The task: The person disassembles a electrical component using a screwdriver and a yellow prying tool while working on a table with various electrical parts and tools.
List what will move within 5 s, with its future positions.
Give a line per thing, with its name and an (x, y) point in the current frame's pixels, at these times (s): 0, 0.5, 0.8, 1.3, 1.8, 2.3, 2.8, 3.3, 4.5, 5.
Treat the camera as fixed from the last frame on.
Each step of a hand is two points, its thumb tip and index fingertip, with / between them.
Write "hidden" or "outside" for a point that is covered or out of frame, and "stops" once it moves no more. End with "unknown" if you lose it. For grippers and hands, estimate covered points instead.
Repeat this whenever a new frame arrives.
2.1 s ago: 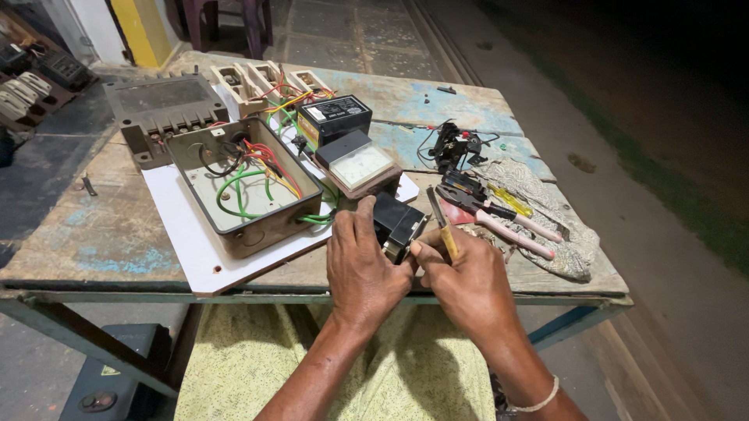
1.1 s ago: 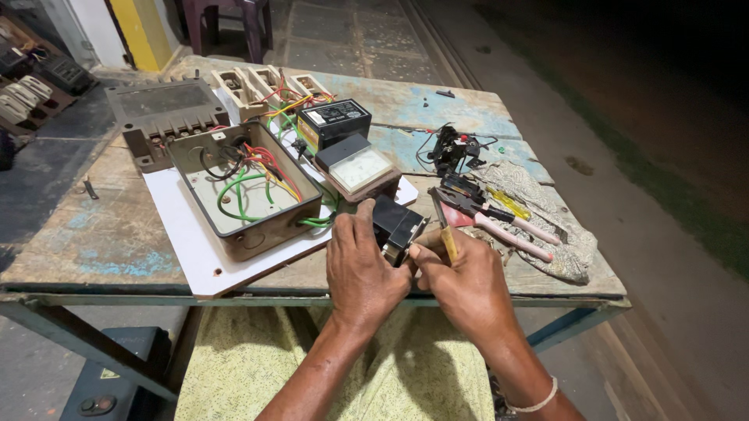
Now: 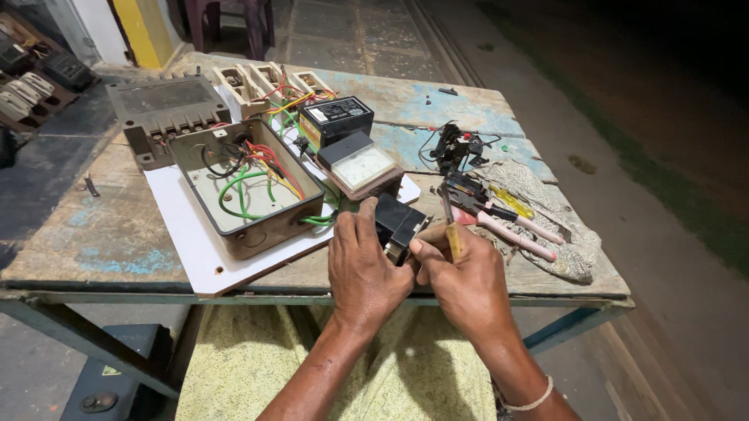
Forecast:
black contactor block with metal base plate: (399, 225) (394, 225) (397, 225) (397, 224) (405, 215) (411, 212) (400, 217) stops
yellow-shaft screwdriver with green handle: (455, 244) (531, 237) (533, 249) (542, 248) (567, 264) (534, 269) (479, 253) (483, 284) (498, 271) (500, 274)
left hand: (408, 254)/(370, 199) (413, 245)/(367, 198) (417, 245)/(370, 197) (419, 248)/(370, 196) (425, 234)/(377, 196) (429, 232)/(390, 190) (419, 240)/(373, 186) (417, 235)/(376, 191) (414, 235)/(385, 193) (411, 237)/(381, 193)
right hand: (417, 245)/(416, 250) (500, 242)/(505, 240) (507, 256)/(510, 258) (511, 250)/(519, 255) (580, 236)/(555, 239) (541, 238)/(511, 234) (480, 268)/(477, 253) (498, 312)/(489, 282) (516, 302)/(510, 269) (529, 299)/(517, 270)

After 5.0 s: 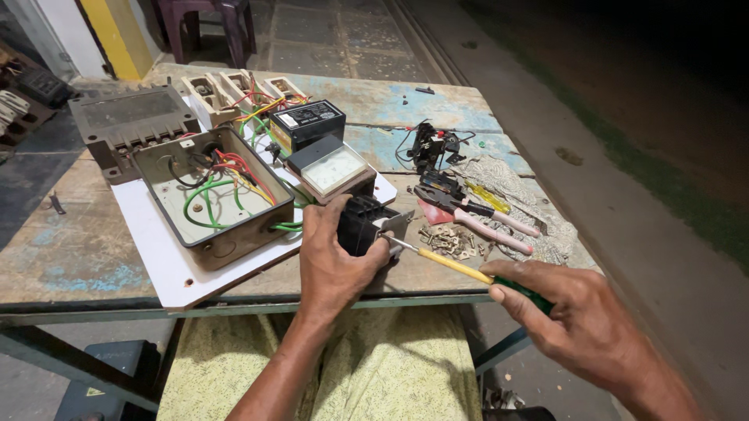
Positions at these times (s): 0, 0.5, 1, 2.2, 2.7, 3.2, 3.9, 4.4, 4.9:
right hand: (498, 295)/(487, 267) (493, 288)/(488, 292) (494, 293)/(487, 254) (487, 307)/(496, 279) (494, 305)/(500, 288) (496, 304)/(505, 289) (495, 306)/(495, 283) (499, 302)/(501, 289) (495, 304)/(511, 294)

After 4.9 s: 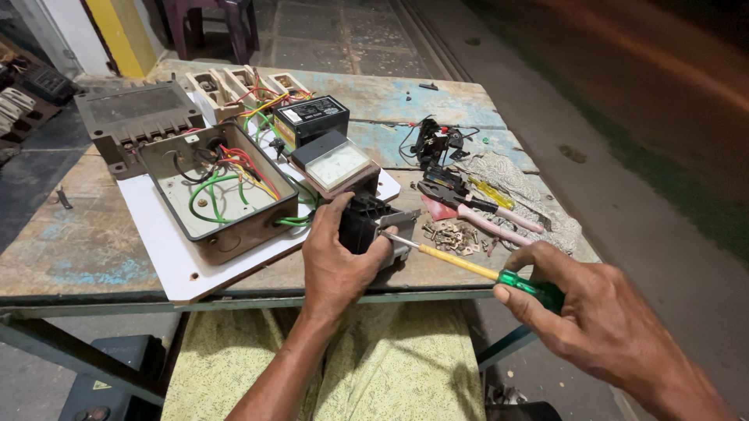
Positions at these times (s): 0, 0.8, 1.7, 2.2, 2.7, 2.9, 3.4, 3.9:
right hand: (500, 297)/(515, 287) (494, 294)/(501, 274) (505, 286)/(508, 308) (504, 287)/(509, 312) (510, 293)/(521, 308) (489, 303)/(501, 269) (491, 295)/(515, 267) (500, 277)/(501, 273)

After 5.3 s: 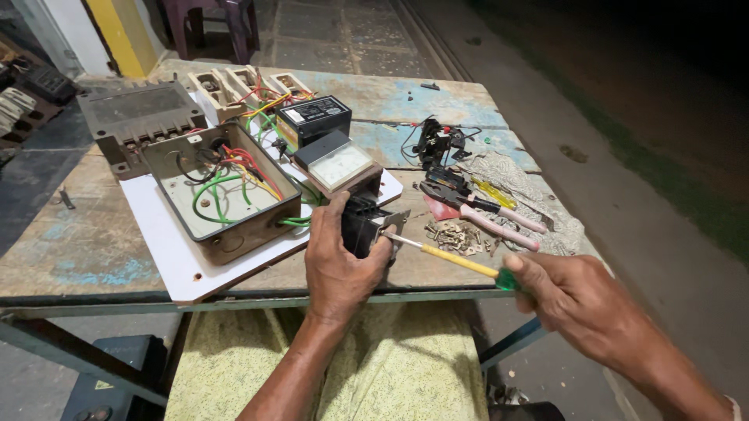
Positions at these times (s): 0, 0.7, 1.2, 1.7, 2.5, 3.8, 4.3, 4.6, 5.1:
right hand: (505, 274)/(518, 281) (496, 287)/(523, 257) (505, 268)/(504, 261) (516, 276)/(510, 268) (505, 286)/(524, 241) (505, 267)/(508, 270) (503, 301)/(523, 277) (496, 295)/(518, 262) (498, 277)/(496, 251)

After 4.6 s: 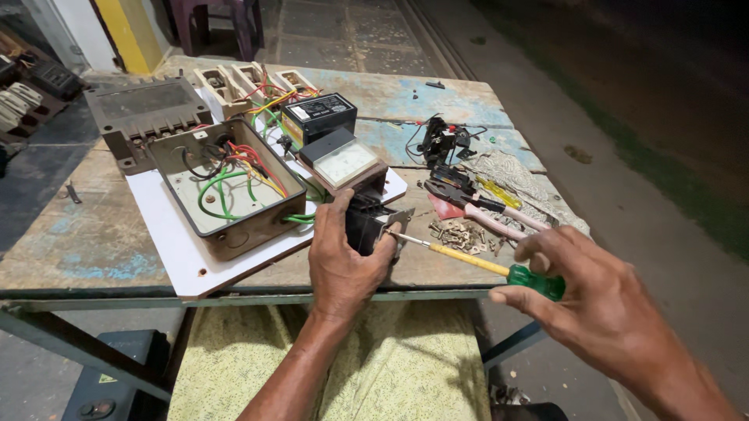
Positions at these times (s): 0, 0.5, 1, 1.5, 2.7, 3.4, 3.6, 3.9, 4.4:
yellow-shaft screwdriver with green handle: (485, 264) (484, 263) (471, 265) (469, 265) (418, 236) (430, 256) (430, 258) (432, 261) (441, 256)
right hand: (501, 294)/(524, 261) (504, 276)/(501, 250) (498, 283)/(492, 268) (478, 283)/(474, 260) (394, 234)/(395, 223) (393, 240)/(396, 235) (392, 242)/(396, 237) (395, 248)/(399, 241) (405, 245)/(403, 239)

